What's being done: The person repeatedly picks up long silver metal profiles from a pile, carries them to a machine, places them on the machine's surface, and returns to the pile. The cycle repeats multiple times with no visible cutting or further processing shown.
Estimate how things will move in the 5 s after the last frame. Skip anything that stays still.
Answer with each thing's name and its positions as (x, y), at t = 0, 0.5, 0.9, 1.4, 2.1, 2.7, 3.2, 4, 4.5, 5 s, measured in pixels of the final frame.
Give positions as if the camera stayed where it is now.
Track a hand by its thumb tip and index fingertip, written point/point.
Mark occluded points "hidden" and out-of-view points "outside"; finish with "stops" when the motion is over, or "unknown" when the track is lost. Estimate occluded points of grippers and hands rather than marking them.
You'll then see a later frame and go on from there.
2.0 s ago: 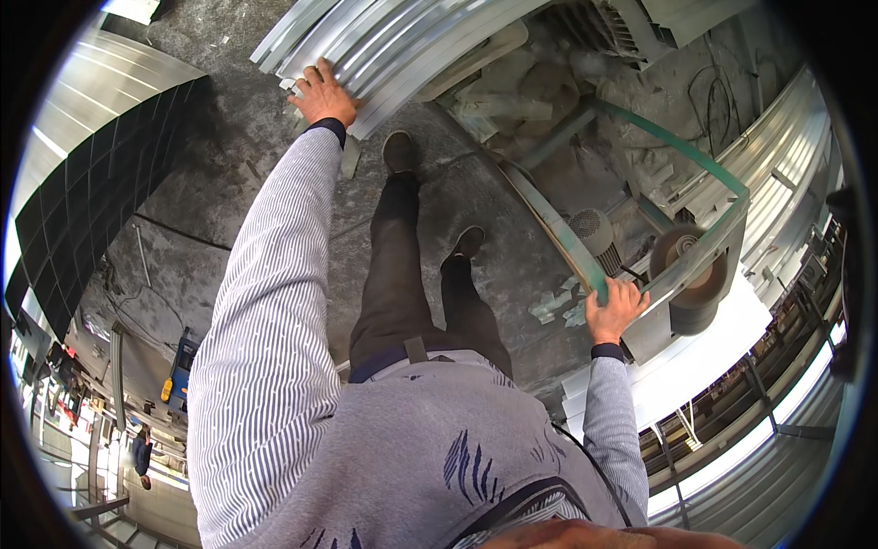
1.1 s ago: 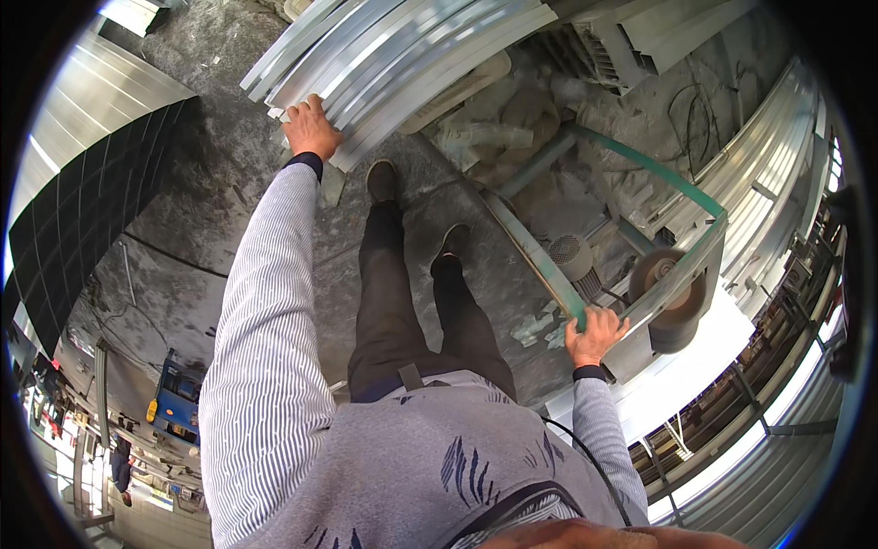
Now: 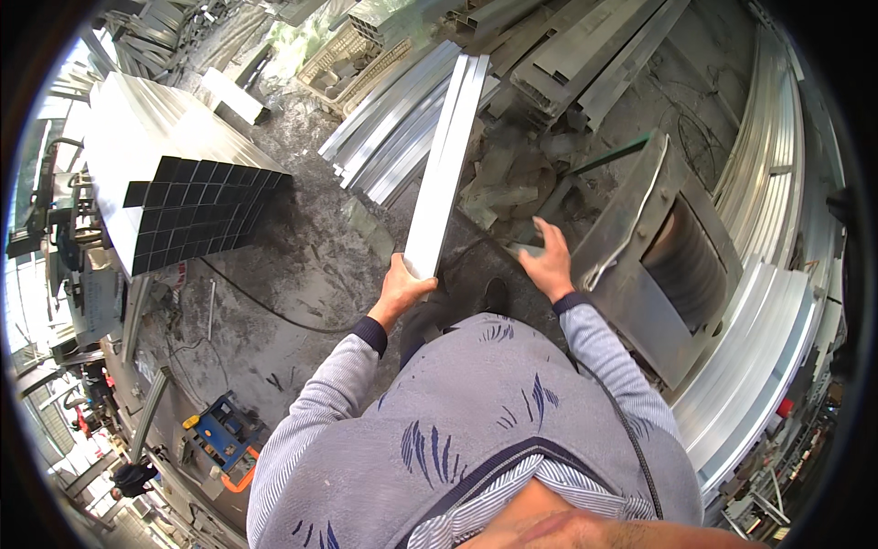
bundle of long silver metal profiles: (447, 158) (564, 217) (607, 313) (628, 339) (697, 301) (695, 327) (642, 374) (680, 328) (698, 302) (657, 346)
left hand: (433, 281)/(407, 260) (505, 350)/(475, 309) (523, 417)/(522, 392) (555, 420)/(549, 403) (655, 371)/(644, 359) (643, 396)/(635, 385) (576, 439)/(572, 424) (618, 399)/(613, 387) (650, 367)/(640, 357) (590, 418)/(582, 406)
right hand: (523, 253)/(535, 221) (521, 283)/(503, 264) (550, 373)/(542, 349) (588, 372)/(574, 358) (669, 303)/(696, 286) (664, 334)/(688, 316) (603, 390)/(631, 373) (644, 340)/(672, 323) (671, 306)/(697, 287) (617, 369)/(645, 350)

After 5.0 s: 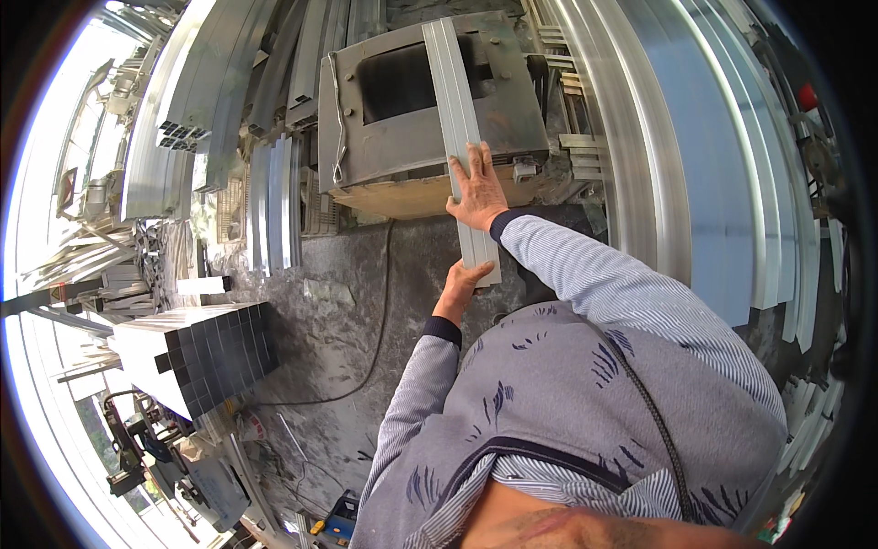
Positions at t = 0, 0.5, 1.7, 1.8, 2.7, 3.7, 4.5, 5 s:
bundle of long silver metal profiles: (461, 144) (455, 205) (452, 75) (454, 85) (454, 190) (451, 101) (459, 216) (458, 245)
left hand: (492, 263)/(487, 261) (480, 329)/(476, 322) (485, 169)/(448, 164) (488, 194)/(451, 188) (489, 319)/(458, 314) (488, 210)/(451, 203) (489, 336)/(456, 327) (480, 366)/(450, 359)
right hand: (452, 199)/(455, 159) (446, 272)/(452, 222) (437, 110)/(439, 74) (440, 132)/(443, 95) (448, 270)/(442, 229) (440, 157)/(438, 119) (450, 293)/(447, 246) (461, 294)/(462, 286)

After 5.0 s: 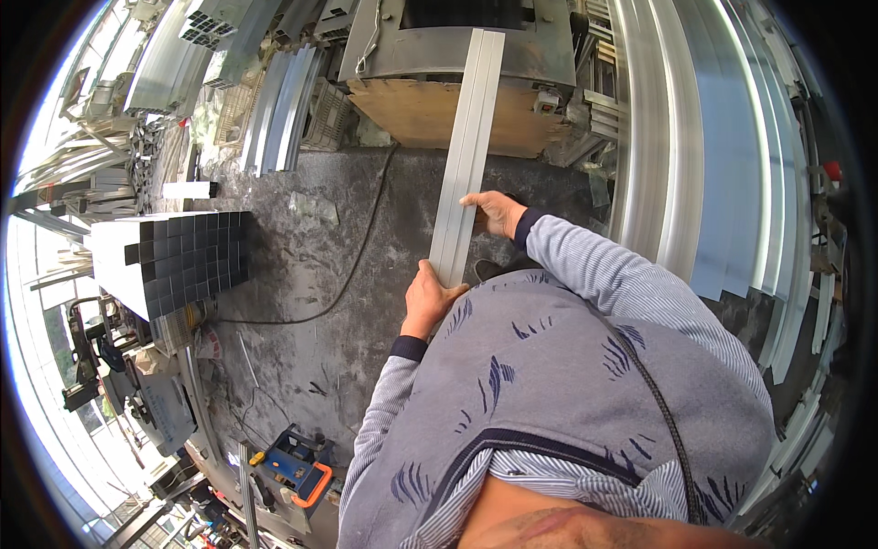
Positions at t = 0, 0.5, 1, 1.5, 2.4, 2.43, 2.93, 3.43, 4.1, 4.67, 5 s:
bundle of long silver metal profiles: (466, 154) (465, 158) (465, 152) (475, 145) (483, 4) (484, 1) (482, 30) (480, 89) (453, 122) (488, 2) outside
left hand: (462, 285)/(431, 271) (433, 263)/(433, 250) (449, 260)/(456, 257) (480, 271)/(479, 267) (489, 83)/(483, 87) (490, 82)/(484, 86) (489, 130)/(486, 129) (481, 205)/(481, 199) (465, 246)/(463, 239) (492, 89)/(462, 87) (499, 73)/(462, 63)
right hand: (459, 202)/(459, 200) (451, 192)/(455, 191) (465, 200)/(475, 185) (455, 197)/(467, 143) (462, 28)/(475, 2) (463, 27)/(476, 1) (464, 63)/(476, 30) (459, 130)/(473, 91) (434, 170)/(448, 124) (465, 30)/outside (466, 22)/outside

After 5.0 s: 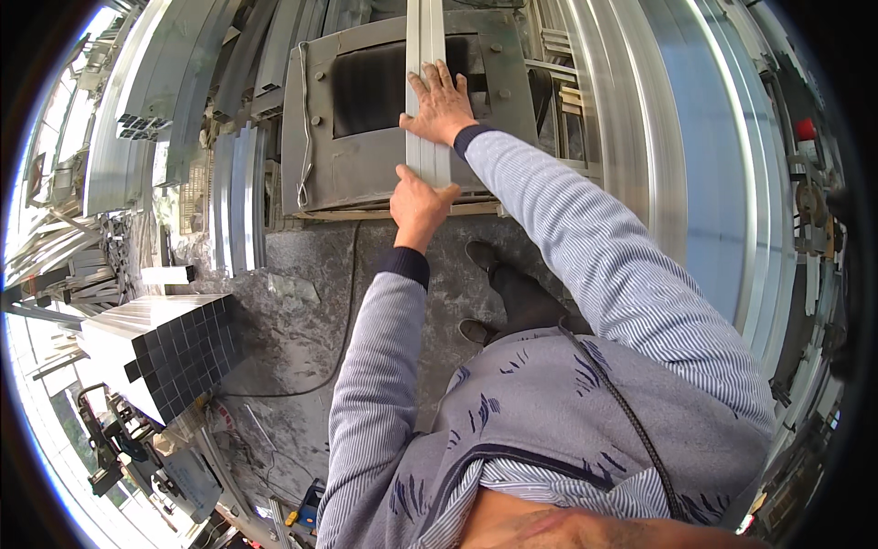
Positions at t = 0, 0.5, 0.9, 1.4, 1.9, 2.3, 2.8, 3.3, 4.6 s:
bundle of long silver metal profiles: (427, 75) (436, 144) (437, 187) (423, 227) (410, 267) (390, 318) (422, 180) (446, 108) (413, 229)
left hand: (454, 189)/(411, 178) (465, 280)/(427, 266) (463, 321)/(427, 307) (444, 356)/(411, 343) (423, 390)/(393, 378) (334, 424)/(307, 412) (457, 320)/(435, 309) (467, 216)/(463, 207) (440, 364)/(432, 352)
right hand: (406, 117)/(413, 74) (420, 207)/(426, 160) (422, 254)/(428, 208) (407, 303)/(411, 255) (431, 308)/(403, 283) (414, 310)/(387, 298) (401, 211)/(421, 203) (421, 99)/(446, 63) (397, 274)/(411, 229)

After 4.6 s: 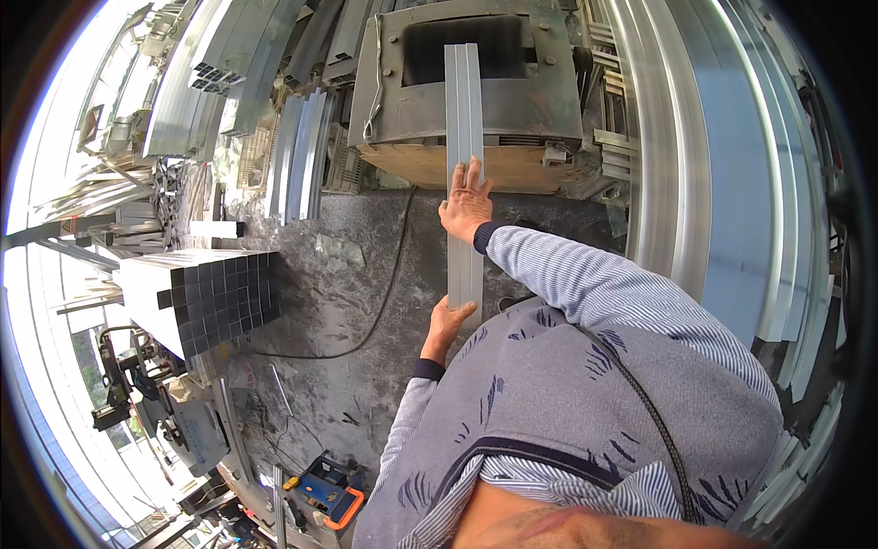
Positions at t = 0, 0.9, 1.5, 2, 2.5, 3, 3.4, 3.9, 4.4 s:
bundle of long silver metal profiles: (465, 167) (486, 69) (486, 142) (480, 202) (475, 223) (472, 221) (474, 219) (481, 175) (487, 65)
left hand: (475, 304)/(469, 296) (501, 176)/(468, 161) (498, 274)/(467, 258) (480, 321)/(453, 306) (464, 322)/(448, 307) (457, 318)/(460, 308) (478, 330)/(477, 317) (489, 306)/(487, 299) (497, 135)/(493, 142)
right hand: (445, 206)/(463, 166) (466, 93)/(472, 57) (467, 184)/(473, 143) (456, 241)/(467, 195) (471, 248)/(469, 247) (467, 248)/(478, 240) (476, 257)/(490, 232) (461, 226)/(469, 181) (469, 66)/(476, 36)

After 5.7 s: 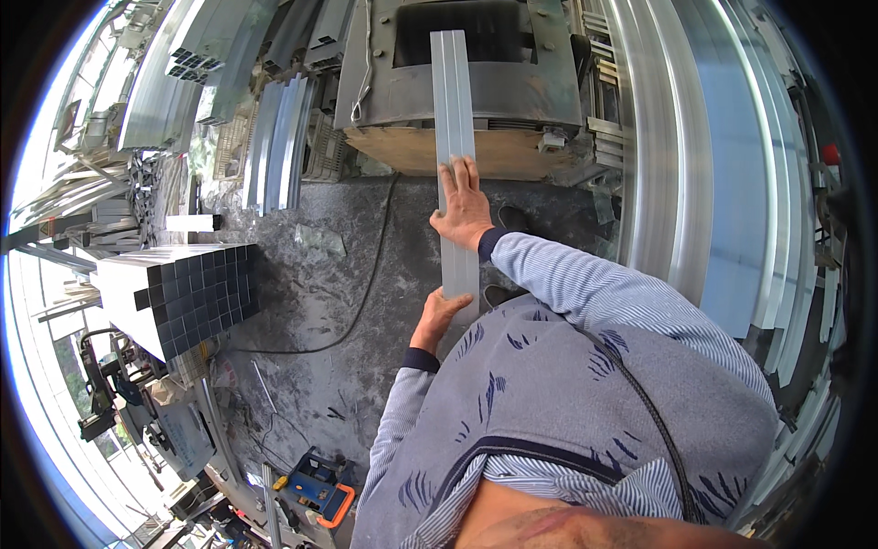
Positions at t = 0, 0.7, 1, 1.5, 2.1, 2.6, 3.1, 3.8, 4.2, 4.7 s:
bundle of long silver metal profiles: (456, 167) (488, 29) (483, 61) (481, 128) (462, 193) (395, 286) (450, 422) (485, 491) (480, 499) (468, 523)
left hand: (470, 296)/(468, 288) (504, 122)/(466, 112) (501, 174)/(465, 160) (492, 261)/(459, 245) (471, 313)/(440, 297) (435, 384)/(407, 379) (510, 428)/(507, 442) (495, 474)/(503, 466) (484, 483)/(491, 473) (472, 509)/(479, 503)
right hand: (438, 214)/(444, 165) (467, 48)/(479, 14) (464, 86)/(473, 49) (459, 168)/(468, 124) (441, 222)/(454, 177) (416, 307)/(390, 280) (464, 268)/(452, 262) (425, 334)/(422, 327) (407, 363)/(405, 360) (379, 420)/(377, 412)

